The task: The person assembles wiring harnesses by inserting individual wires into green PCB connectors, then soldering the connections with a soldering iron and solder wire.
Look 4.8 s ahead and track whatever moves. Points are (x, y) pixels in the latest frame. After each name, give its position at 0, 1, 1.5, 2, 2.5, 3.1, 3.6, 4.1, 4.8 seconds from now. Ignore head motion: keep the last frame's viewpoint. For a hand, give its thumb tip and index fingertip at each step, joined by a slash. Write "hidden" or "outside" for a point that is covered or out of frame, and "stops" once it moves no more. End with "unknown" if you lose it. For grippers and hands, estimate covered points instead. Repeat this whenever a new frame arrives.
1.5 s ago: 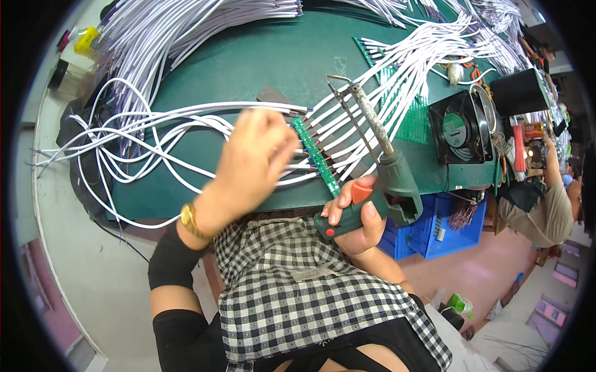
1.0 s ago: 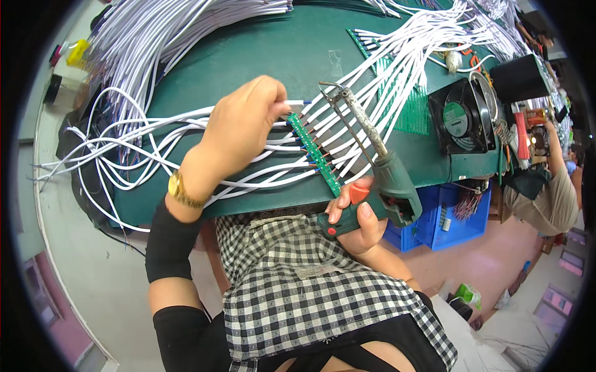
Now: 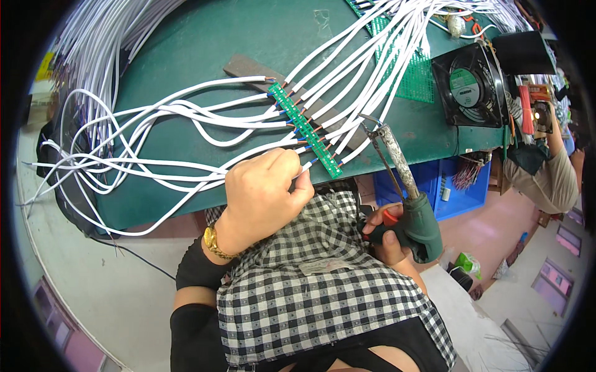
green soldering gun: (413, 205) (402, 159) (404, 184) (414, 211) (404, 216) (396, 227) (391, 225) (400, 232) (398, 233)
single white wire: (168, 177) (168, 174) (173, 169) (172, 164) (170, 163) (174, 164) (175, 165) (179, 165) (182, 165)
left hand: (300, 169)/(289, 176) (319, 204)/(305, 209) (310, 196)/(300, 207) (306, 172)/(295, 182) (306, 169)/(297, 180) stops
right hand: (387, 237)/(389, 208) (340, 197)/(355, 163) (350, 215)/(365, 181) (378, 235)/(387, 211) (374, 241)/(377, 223) (369, 247)/(376, 232) (376, 239)/(377, 230) (370, 250)/(381, 232) (377, 243)/(382, 233)

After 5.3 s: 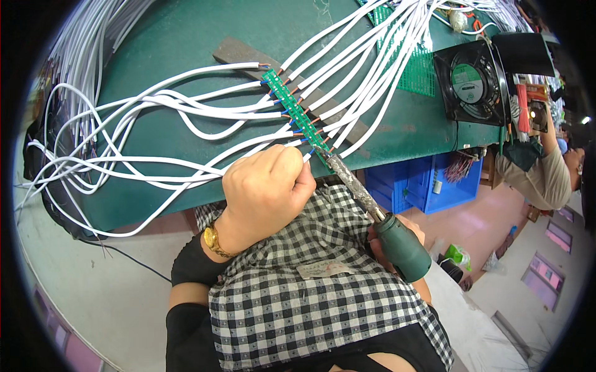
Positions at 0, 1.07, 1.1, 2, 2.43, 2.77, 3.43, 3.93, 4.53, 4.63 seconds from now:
green soldering gun: (386, 223) (391, 221) (392, 222) (382, 212) (388, 222) (391, 224) (393, 225) (394, 225) (395, 229) (396, 231)
single white wire: (165, 161) (148, 163) (147, 162) hidden hidden hidden hidden hidden hidden hidden
single white wire: (140, 98) (140, 98) (140, 98) (156, 187) (159, 177) (160, 178) (161, 179) (162, 180) (168, 179) (170, 180)
left hand: (299, 162)/(293, 169) (302, 167)/(294, 169) (304, 166)/(295, 166) (303, 205)/(313, 198) (303, 170)/(296, 172) (298, 168)/(292, 172) unknown
right hand: (372, 237)/(375, 227) (369, 232)/(373, 223) (369, 231)/(373, 222) (360, 229)/(367, 217) (366, 235)/(370, 225) (366, 238)/(372, 231) (367, 240)/(371, 234) (365, 243)/(369, 235) (368, 247)/(369, 236) (369, 246)/(369, 237)

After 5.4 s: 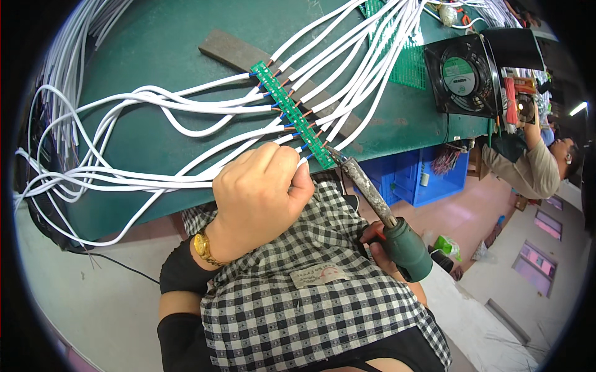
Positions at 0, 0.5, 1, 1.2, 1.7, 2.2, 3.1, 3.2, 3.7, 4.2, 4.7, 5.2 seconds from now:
green soldering gun: (395, 228) (399, 231) (397, 228) (396, 228) (398, 225) (401, 229) (410, 236) (408, 235) (411, 229) (399, 209) (394, 196) (399, 183)
single white wire: (156, 183) (158, 182) (159, 183) (160, 183) (162, 182) (161, 185) (163, 183) (162, 183) (162, 185) (125, 185) hidden hidden
left hand: (298, 163)/(290, 168) (300, 162)/(293, 168) (300, 162)/(294, 165) (299, 163)/(292, 166) (301, 162)/(292, 166) (297, 164)/(289, 165) (300, 164)/(293, 165) (299, 164)/(292, 166) (301, 165)/(294, 167) (300, 169)/(294, 169) outside outside
right hand: (369, 244)/(369, 229) (366, 245)/(367, 234) (368, 249)/(369, 235) (374, 246)/(375, 235) (372, 253)/(376, 238) (374, 251)/(379, 240) (386, 243)/(384, 239) (380, 245)/(383, 240) (380, 248)/(383, 233) (373, 226)/(373, 220) (372, 218)/(375, 202) (375, 208)/(379, 190)

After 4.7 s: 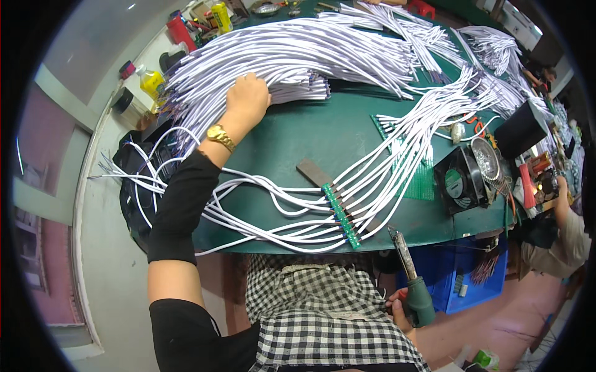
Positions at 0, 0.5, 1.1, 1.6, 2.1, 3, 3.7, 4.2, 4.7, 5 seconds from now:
green soldering gun: (414, 286) (419, 276) (425, 272) (446, 267) (441, 253) (414, 247) (412, 234) (409, 236) (425, 269) (414, 299)
single white wire: (233, 98) (237, 102) (304, 84) (269, 117) (243, 211) (263, 213) (260, 219) (263, 219) (249, 222) (254, 223)
left hand: (268, 96)/(258, 91) (269, 97)/(259, 100) (347, 87)/(343, 81) (258, 126)/(261, 111) (254, 222)/(269, 209) (352, 257)/(350, 252) (353, 257)/(350, 254) (353, 278)/(356, 267) (343, 254)/(341, 251) (348, 254)/(345, 251)
right hand: (395, 302)/(399, 290) (398, 294)/(404, 282) (401, 289)/(409, 276) (420, 279)/(429, 267) (417, 271)/(422, 256) (379, 273)/(390, 252) (363, 260)/(384, 236) (370, 266)/(384, 244) (389, 289)/(404, 274) (387, 309)/(389, 297)

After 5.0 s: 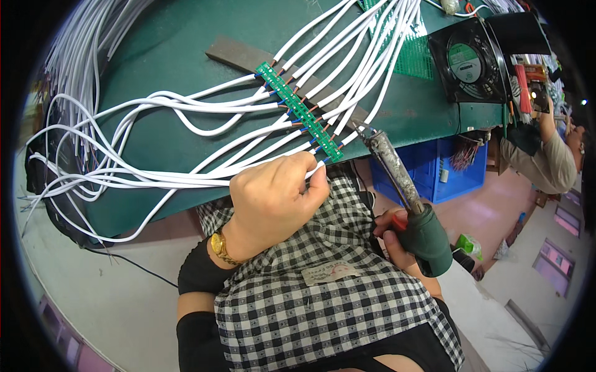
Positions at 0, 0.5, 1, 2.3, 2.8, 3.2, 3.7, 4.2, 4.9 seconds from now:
green soldering gun: (417, 217) (411, 237) (405, 233) (412, 234) (486, 219) (533, 152) (507, 103) (521, 116) (521, 116)
green PCB strip with attached white wires: (300, 111) (300, 111) (300, 111) (300, 111) (300, 111) (300, 111) (300, 111) (306, 112) outside
single white wire: (160, 176) (166, 179) (171, 179) (171, 179) (150, 168) hidden hidden hidden hidden
left hand: (316, 169)/(311, 168) (315, 166)/(310, 164) (315, 167)/(311, 167) (313, 163)/(310, 164) (315, 171)/(314, 166) (190, 139)/(157, 84) (220, 199)/(181, 135) (204, 173)/(190, 168) unknown
right hand: (384, 232)/(384, 215) (386, 250)/(392, 242) (383, 245)/(392, 235) (383, 245)/(389, 233) (449, 226)/(462, 205) (515, 148)/(514, 140) (503, 94)/(498, 94) (514, 130)/(518, 130) outside

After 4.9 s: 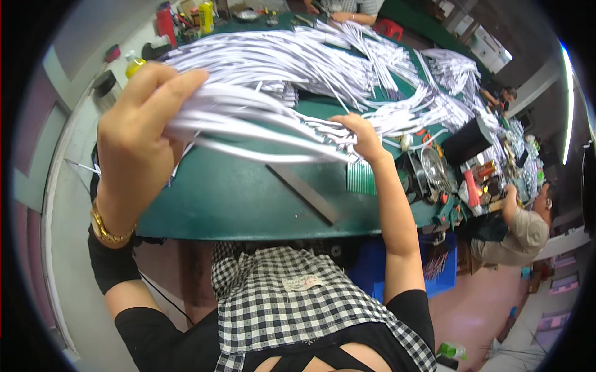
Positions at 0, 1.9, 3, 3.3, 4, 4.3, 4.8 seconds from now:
green PCB strip with attached white wires: (333, 141) (313, 179) (297, 195) (287, 188) (285, 181) (292, 186) (293, 185)
left hand: (176, 112)/(203, 68) (198, 269)/(202, 251) (194, 332)/(189, 305) (181, 314)/(183, 293) (198, 216)/(203, 215) (178, 157)/(187, 157) (257, 180)/(259, 171)
right hand: (341, 140)/(332, 123) (401, 127)/(390, 117) (396, 121)/(390, 115) (334, 169)/(312, 162) (266, 235)/(249, 215) (250, 235)/(244, 213) (248, 231)/(248, 223)

